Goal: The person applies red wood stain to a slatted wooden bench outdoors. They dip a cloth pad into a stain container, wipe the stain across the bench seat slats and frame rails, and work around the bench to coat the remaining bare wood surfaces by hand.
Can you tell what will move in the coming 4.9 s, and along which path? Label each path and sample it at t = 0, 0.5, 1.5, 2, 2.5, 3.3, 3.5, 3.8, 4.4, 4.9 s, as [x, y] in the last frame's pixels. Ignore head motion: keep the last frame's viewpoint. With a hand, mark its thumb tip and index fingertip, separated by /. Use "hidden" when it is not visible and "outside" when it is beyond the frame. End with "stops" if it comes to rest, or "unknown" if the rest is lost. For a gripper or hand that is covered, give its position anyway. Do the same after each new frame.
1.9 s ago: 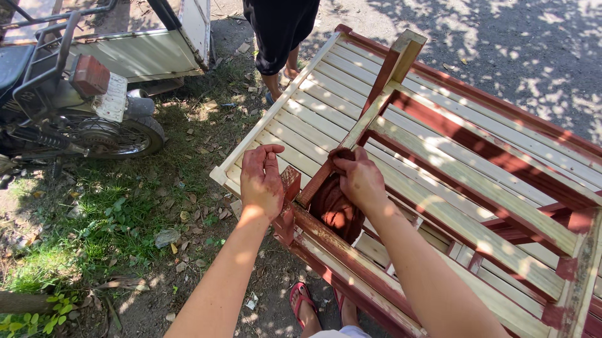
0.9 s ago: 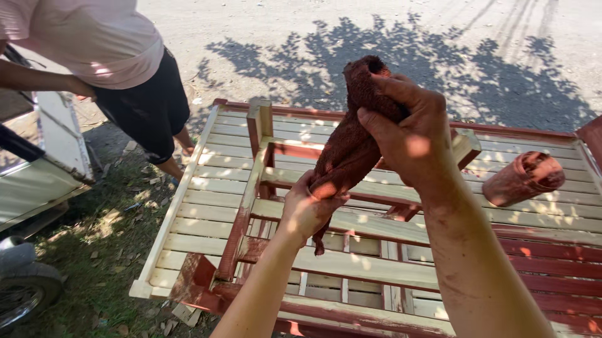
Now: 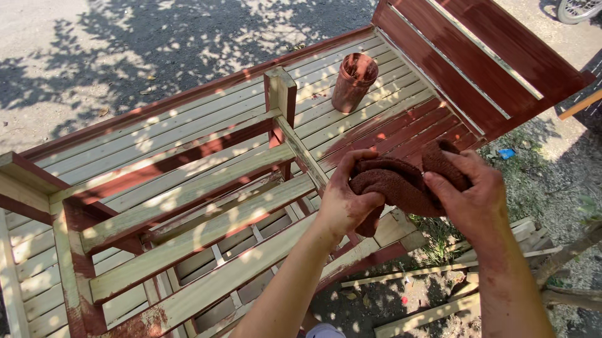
red-stained cloth rag: [404, 185] [408, 262] [398, 247] [405, 250] [394, 252] [357, 191] [358, 198] [360, 179] [346, 222] [358, 212]
left hand: [381, 199]/[375, 158] [392, 277]/[393, 246] [377, 255]/[373, 231] [381, 258]/[379, 231] [378, 255]/[378, 231] [324, 206]/[310, 169] [378, 202]/[367, 146] [356, 155]/[353, 147] [393, 238]/[393, 229] [401, 233]/[408, 220]
right hand: [424, 178]/[428, 156] [423, 277]/[425, 254] [405, 234]/[408, 218] [418, 237]/[419, 218] [400, 262]/[402, 241] [410, 161]/[396, 154] [388, 151]/[374, 150] [424, 100]/[417, 82] [421, 166]/[404, 162] [437, 169]/[417, 165]

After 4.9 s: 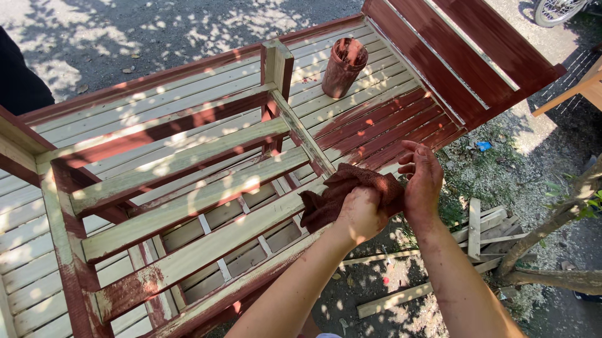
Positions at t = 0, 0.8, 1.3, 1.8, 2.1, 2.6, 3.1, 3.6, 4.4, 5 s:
red-stained cloth rag: [346, 191] [349, 187] [348, 194] [356, 186] [342, 196] [350, 198] [356, 196] [368, 190] [353, 205] [373, 200]
left hand: [387, 211]/[394, 199] [368, 202]/[359, 196] [360, 211]/[355, 208] [368, 206]/[360, 201] [356, 221]/[352, 217] [376, 222]/[370, 216] [371, 220]/[370, 211] [373, 221]/[372, 213] [361, 229]/[371, 214] [395, 232]/[402, 226]
right hand: [423, 148]/[404, 145] [419, 157]/[403, 157] [422, 164]/[405, 164] [423, 164]/[406, 162] [422, 161]/[405, 160] [433, 165]/[415, 161] [438, 170]/[418, 162] [442, 176]/[425, 165] [440, 192]/[437, 184] [433, 211]/[431, 202]

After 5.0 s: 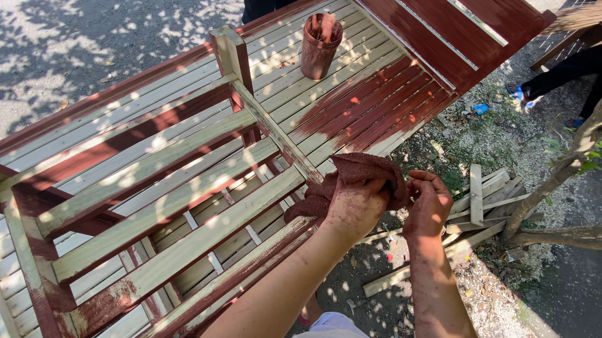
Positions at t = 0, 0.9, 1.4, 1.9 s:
red-stained cloth rag: [353, 178] [321, 190] [325, 174] [270, 208]
left hand: [378, 208]/[385, 201] [340, 205]/[342, 199] [339, 195]/[340, 192] [270, 237]/[277, 234]
right hand: [416, 182]/[413, 173] [403, 146]/[401, 138] [427, 145]/[424, 138] [386, 188]/[383, 183]

